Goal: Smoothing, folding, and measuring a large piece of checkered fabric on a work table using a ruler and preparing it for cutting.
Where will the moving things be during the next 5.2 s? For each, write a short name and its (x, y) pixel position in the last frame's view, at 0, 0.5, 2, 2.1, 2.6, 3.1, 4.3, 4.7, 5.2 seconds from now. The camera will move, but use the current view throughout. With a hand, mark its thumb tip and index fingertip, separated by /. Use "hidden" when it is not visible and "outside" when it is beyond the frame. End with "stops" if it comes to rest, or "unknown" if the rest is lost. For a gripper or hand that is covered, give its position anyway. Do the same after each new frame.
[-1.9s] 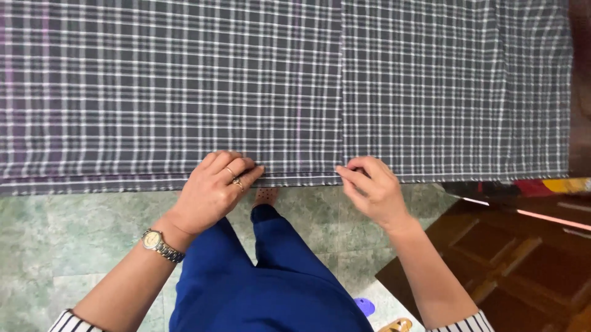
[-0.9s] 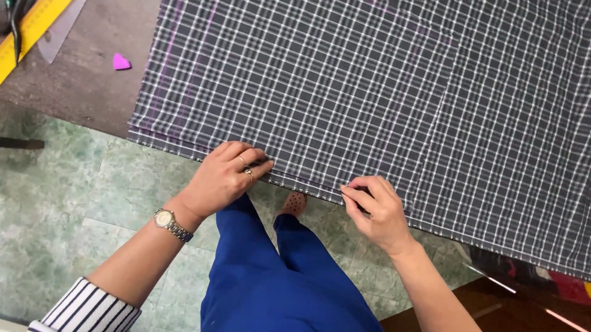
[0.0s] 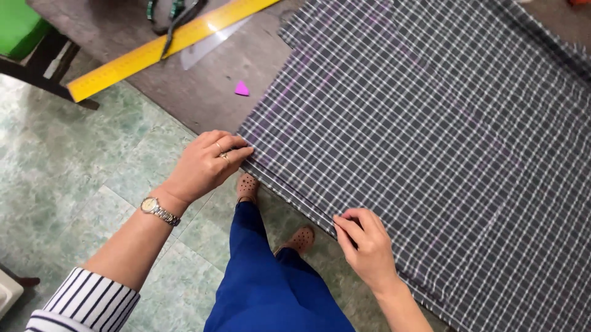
checkered fabric pattern piece with chalk marks: (388, 148) (374, 140) (368, 128) (356, 130) (326, 114) (326, 115) (342, 90) (333, 93) (330, 90)
left hand: (245, 158)/(252, 150) (221, 148)/(230, 139) (235, 155)/(235, 144) (229, 155)/(224, 149) (234, 144)/(224, 148) (240, 141)/(232, 145) (244, 141)/(234, 143) (241, 133)/(234, 139) (243, 137)/(233, 135)
right hand: (337, 225)/(334, 216) (335, 224)/(333, 218) (273, 182)/(270, 170) (265, 178)/(264, 168) (241, 160)/(240, 154) (307, 44)/(306, 45) (305, 42)/(304, 30) (306, 41)/(306, 34) (305, 43)/(302, 36)

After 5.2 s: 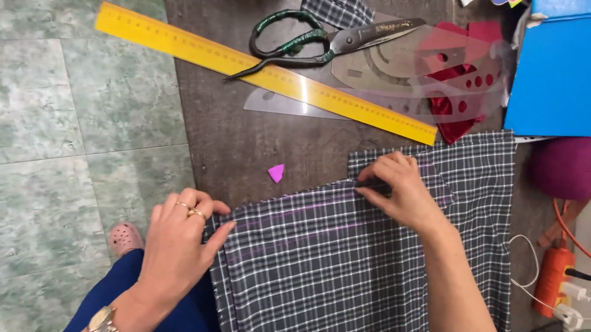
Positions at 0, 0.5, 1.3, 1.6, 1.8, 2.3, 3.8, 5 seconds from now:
checkered fabric pattern piece with chalk marks: (342, 269) (342, 275) (346, 269) (345, 268) (345, 270) (338, 271) (334, 272) (352, 256)
left hand: (231, 225)/(224, 212) (232, 225)/(221, 214) (227, 223)/(218, 223) (225, 221)/(217, 224) (225, 220)/(216, 222) (266, 277)/(280, 251) (308, 272)/(318, 232) (361, 242)/(377, 207)
right hand: (358, 194)/(361, 186) (361, 194)/(362, 190) (372, 192)/(375, 186) (371, 189)/(375, 184) (371, 188)/(375, 184) (372, 187)/(377, 183) (372, 185)/(379, 177) (430, 172)/(440, 175)

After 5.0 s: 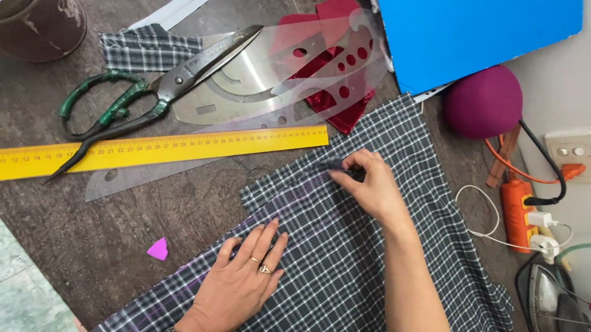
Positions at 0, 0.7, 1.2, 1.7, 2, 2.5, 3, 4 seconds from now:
checkered fabric pattern piece with chalk marks: (300, 281) (288, 312) (283, 303) stops
left hand: (284, 278)/(285, 236) (302, 272)/(316, 229) (341, 249)/(367, 222) (345, 249)/(362, 210) (343, 250)/(360, 209) outside/(382, 307) outside outside
right hand: (331, 174)/(342, 173) (324, 230)/(329, 199) (320, 289)/(350, 265) outside outside outside outside outside

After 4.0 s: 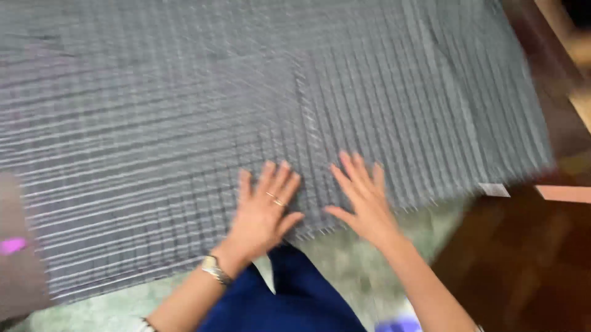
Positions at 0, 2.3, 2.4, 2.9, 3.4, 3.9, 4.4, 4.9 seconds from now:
long yellow ruler: hidden hidden hidden (227, 120) (305, 156) (305, 157) (305, 147) (308, 140)
right hand: (326, 209)/(332, 167) (269, 176)/(264, 161) (283, 177)/(281, 158) (302, 237)/(317, 200) (315, 244)/(332, 223) (314, 244)/(330, 225) (317, 242)/(333, 224) (324, 241)/(340, 224)

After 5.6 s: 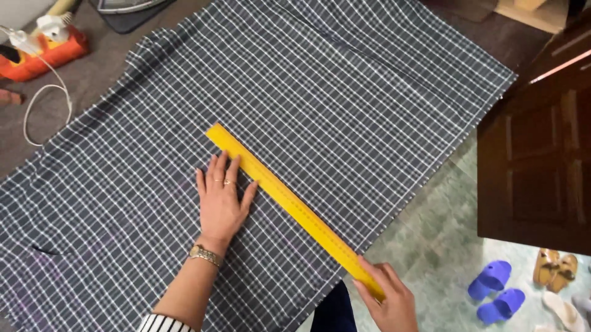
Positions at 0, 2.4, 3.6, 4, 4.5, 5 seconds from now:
checkered fabric pattern piece with chalk marks: (157, 277) (192, 279) (194, 281) (186, 290) (183, 303) (178, 294)
long yellow ruler: (297, 210) outside hidden hidden hidden hidden
left hand: (256, 183)/(237, 156) outside (343, 267)/(345, 257) (342, 265)/(341, 261) (255, 195)/(253, 198) (237, 149)/(223, 140)
right hand: (357, 282)/(359, 256) (353, 244)/(359, 236) (351, 243)/(353, 238) (355, 248)/(354, 241) (350, 253)/(361, 246) (348, 251)/(361, 243)

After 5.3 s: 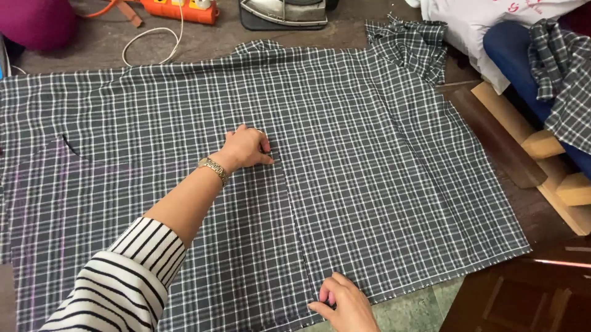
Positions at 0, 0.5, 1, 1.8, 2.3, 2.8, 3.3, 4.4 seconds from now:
checkered fabric pattern piece with chalk marks: (152, 249) (154, 246) (152, 245) (152, 246) (152, 252) (150, 272) stops
left hand: (273, 164)/(267, 155) (274, 161)/(266, 157) (281, 204)/(278, 170) (284, 222)/(279, 185) (283, 223)/(279, 187) (198, 227)/(194, 204) outside outside
right hand: (312, 305)/(326, 305) (312, 306)/(326, 304) (304, 303)/(325, 310) (308, 310)/(326, 312) (312, 313)/(326, 312) (318, 308)/(333, 309) (278, 280)/(288, 284) (218, 288)/(223, 300)

